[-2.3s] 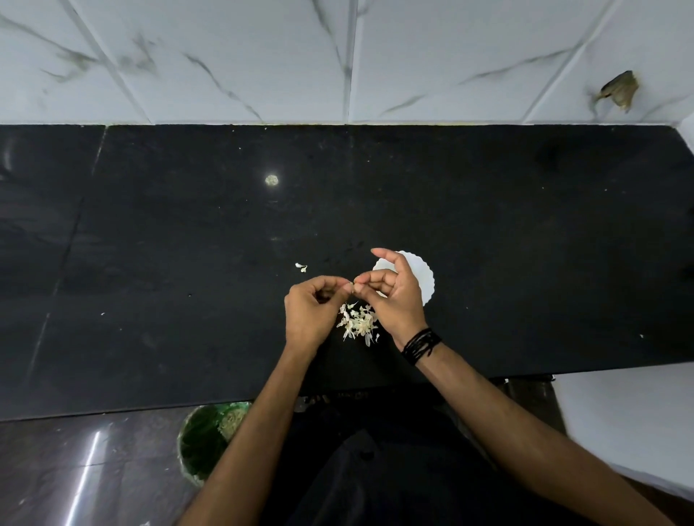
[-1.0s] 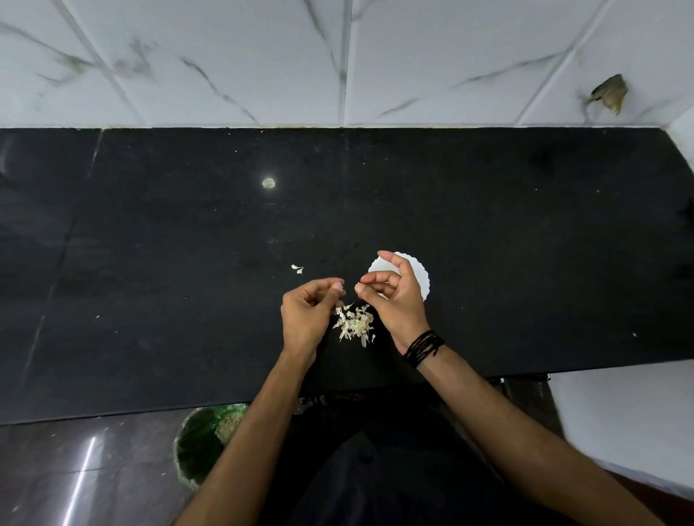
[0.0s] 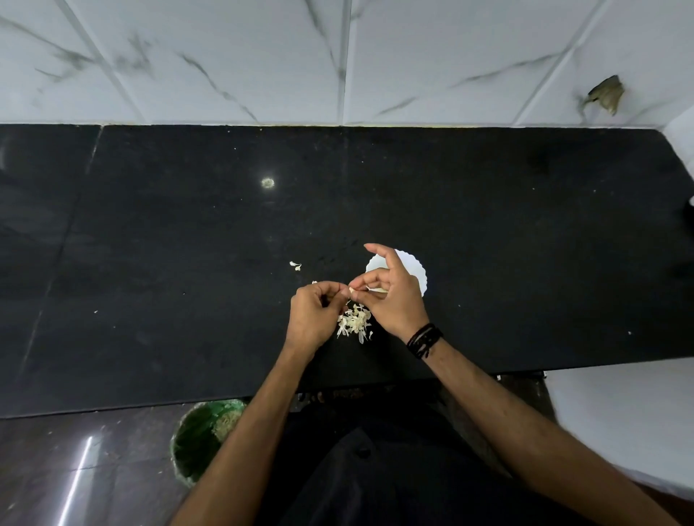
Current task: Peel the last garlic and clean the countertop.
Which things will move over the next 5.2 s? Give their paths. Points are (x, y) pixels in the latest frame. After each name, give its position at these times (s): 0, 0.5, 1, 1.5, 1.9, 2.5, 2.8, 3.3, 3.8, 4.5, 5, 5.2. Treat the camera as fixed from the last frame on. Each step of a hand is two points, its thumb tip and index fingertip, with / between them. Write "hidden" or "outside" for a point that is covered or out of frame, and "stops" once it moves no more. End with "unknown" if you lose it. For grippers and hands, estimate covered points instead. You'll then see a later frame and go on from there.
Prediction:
right hand: (347, 292)/(365, 248) (345, 291)/(368, 256) (346, 294)/(368, 268) (355, 295)/(368, 271) (356, 294)/(371, 261) (356, 292)/(370, 265) (357, 295)/(369, 266) (352, 300)/(355, 282) (349, 292)/(346, 288) (358, 291)/(354, 284) (359, 292)/(376, 280) (360, 291)/(376, 281)

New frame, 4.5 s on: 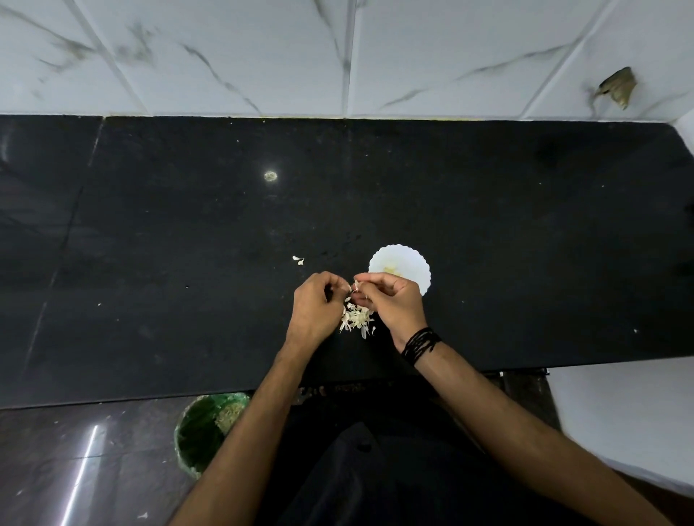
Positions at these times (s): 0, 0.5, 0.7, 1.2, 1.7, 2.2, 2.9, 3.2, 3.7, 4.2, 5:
small garlic clove: (356, 285) (357, 286) (354, 288) (352, 284) (355, 286) (358, 285) (361, 287) (358, 289) (359, 282) (399, 278) hidden
left hand: (342, 286)/(347, 288) (352, 285)/(353, 283) (350, 286)/(353, 287) (341, 286)/(350, 287) (343, 291)/(352, 292) (346, 285)/(353, 287) (357, 289)/(362, 289) (347, 287)/(355, 292) (348, 290)/(359, 291) (347, 302)/(351, 295) (344, 316)/(335, 307)
right hand: (362, 286)/(357, 279) (362, 287)/(380, 276) (363, 286)/(380, 277) (357, 285)/(376, 269) (357, 293)/(352, 280) (366, 292)/(367, 285) (363, 291)/(364, 288) (364, 292)/(360, 286) (361, 286)/(365, 279) (401, 282)/(397, 276) (310, 283)/(312, 273)

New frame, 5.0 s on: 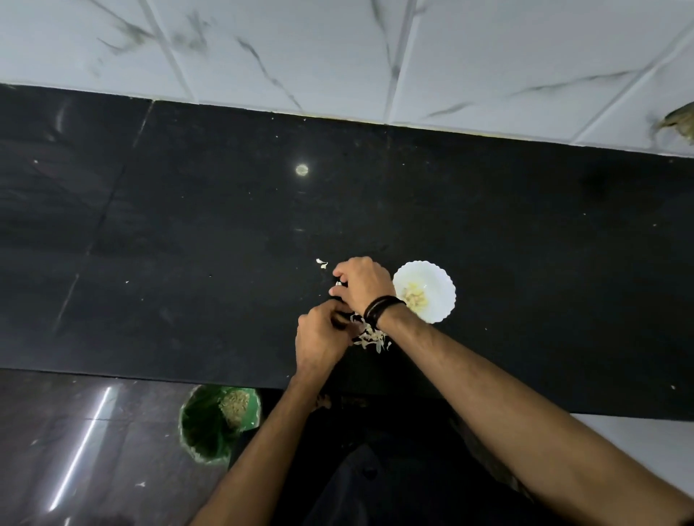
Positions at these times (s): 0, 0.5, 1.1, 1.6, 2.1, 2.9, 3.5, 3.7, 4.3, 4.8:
slender garlic clove: (320, 261) (320, 261) (321, 261) (332, 273) (338, 282) (366, 284) (376, 292) (379, 294) (394, 293) (389, 291)
white scrap of garlic skin: (338, 284) (350, 311) hidden hidden hidden hidden hidden hidden hidden hidden
left hand: (362, 327)/(354, 317) (320, 305)/(323, 294) (318, 294)/(316, 286) (315, 282)/(315, 279) (336, 284)/(336, 284) (361, 288)/(365, 286) (371, 292)/(373, 292) (374, 296)/(376, 294) (393, 294)/(398, 297) (389, 291)/(398, 302)
right hand: (332, 288)/(335, 279) (367, 308)/(352, 312) (325, 264)/(327, 253) (336, 274)/(337, 275) (340, 289)/(341, 282) (366, 290)/(397, 268) (378, 298)/(414, 277) (381, 301)/(415, 280) (396, 299)/(413, 275) (394, 299)/(400, 274)

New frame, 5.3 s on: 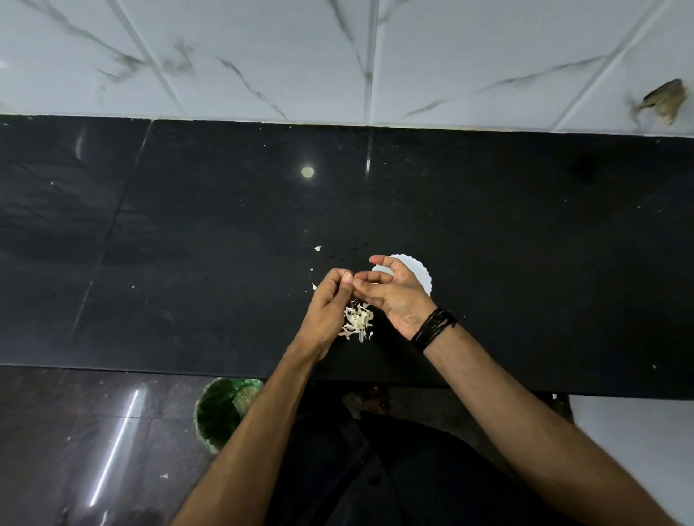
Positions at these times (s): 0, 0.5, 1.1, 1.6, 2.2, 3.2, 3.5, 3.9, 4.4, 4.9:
slender garlic clove: (352, 279) (351, 283) (358, 282) (363, 288) (357, 290) (349, 292) (348, 292) (353, 289) (351, 289) (372, 287)
left hand: (350, 277)/(360, 286) (348, 282)/(353, 288) (352, 281)/(355, 278) (357, 286)/(359, 290) (354, 293)/(355, 290) (346, 295)/(354, 297) (344, 292)/(353, 294) (349, 291)/(355, 293) (345, 284)/(352, 288) (334, 296)/(329, 297)
right hand: (355, 283)/(366, 260) (352, 291)/(368, 262) (359, 285)/(389, 243) (359, 288)/(391, 246) (358, 291)/(382, 259) (352, 297)/(350, 290) (350, 297)/(350, 294) (356, 295)/(353, 288) (352, 298)/(354, 293) (374, 290)/(374, 281)

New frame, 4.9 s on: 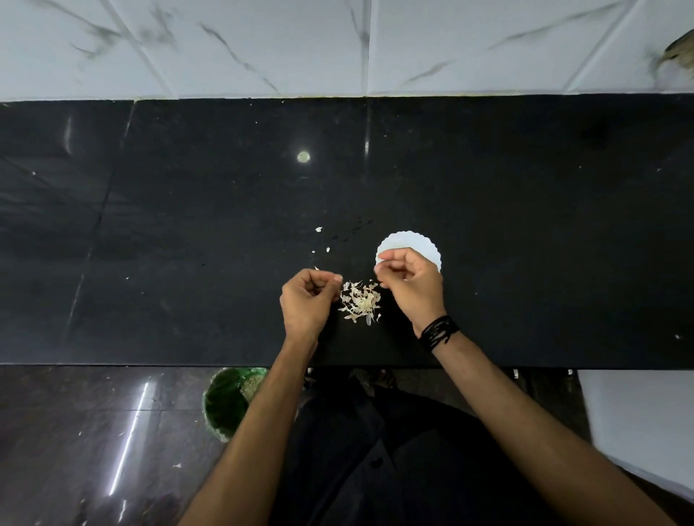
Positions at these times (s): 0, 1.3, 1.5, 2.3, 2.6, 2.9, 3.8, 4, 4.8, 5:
slender garlic clove: (378, 267) (399, 264) hidden hidden hidden hidden hidden hidden hidden hidden
tiny garlic clove: (317, 268) (317, 268) (317, 268) (328, 273) (338, 255) (345, 257) (355, 272) (357, 271) (360, 263) (361, 262)
left hand: (338, 278)/(333, 279) (324, 268)/(310, 269) (321, 269)/(314, 271) (305, 259)/(300, 255) (331, 255)/(335, 252) (342, 262)/(343, 260) (350, 272)/(355, 274) (351, 270)/(355, 278) (351, 260)/(353, 267) (351, 259)/(354, 265)
right hand: (380, 270)/(380, 260) (412, 271)/(398, 266) (382, 267)/(377, 262) (331, 273)/(329, 273) (342, 260)/(339, 250) (345, 262)/(347, 256) (352, 274)/(358, 272) (356, 275)/(360, 274) (358, 268)/(358, 266) (361, 266)/(360, 264)

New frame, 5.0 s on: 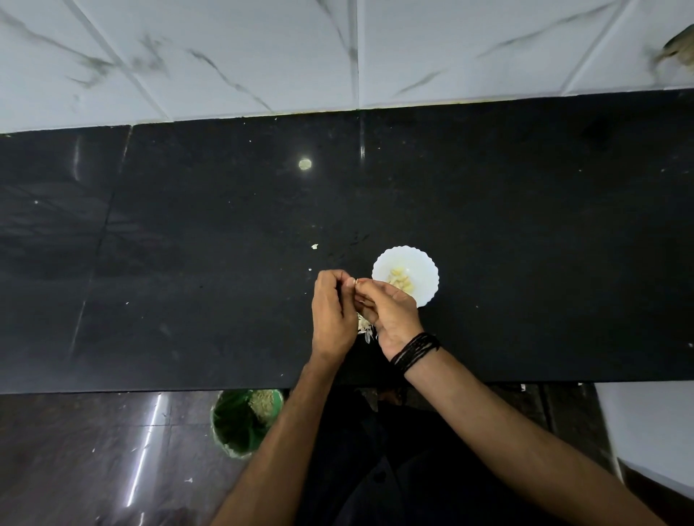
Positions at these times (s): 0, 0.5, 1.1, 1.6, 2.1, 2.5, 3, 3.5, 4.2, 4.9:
tiny garlic clove: (356, 282) (355, 284) (349, 281) (354, 286) (359, 287) (362, 293) (365, 295) (364, 293) (355, 290) (352, 284)
left hand: (345, 279)/(349, 285) (346, 280)/(350, 281) (343, 277)/(345, 280) (351, 286)/(354, 289) (356, 286)/(358, 289) (358, 294)/(359, 300) (357, 296)/(359, 301) (360, 294)/(369, 298) (348, 290)/(353, 293) (341, 284)/(345, 287)
right hand: (356, 285)/(354, 283) (357, 285)/(360, 281) (352, 284)/(368, 267) (355, 291)/(383, 262) (356, 290)/(386, 259) (362, 299)/(383, 265) (367, 303)/(385, 266) (368, 297)/(388, 268) (363, 294)/(370, 275) (367, 286)/(370, 274)

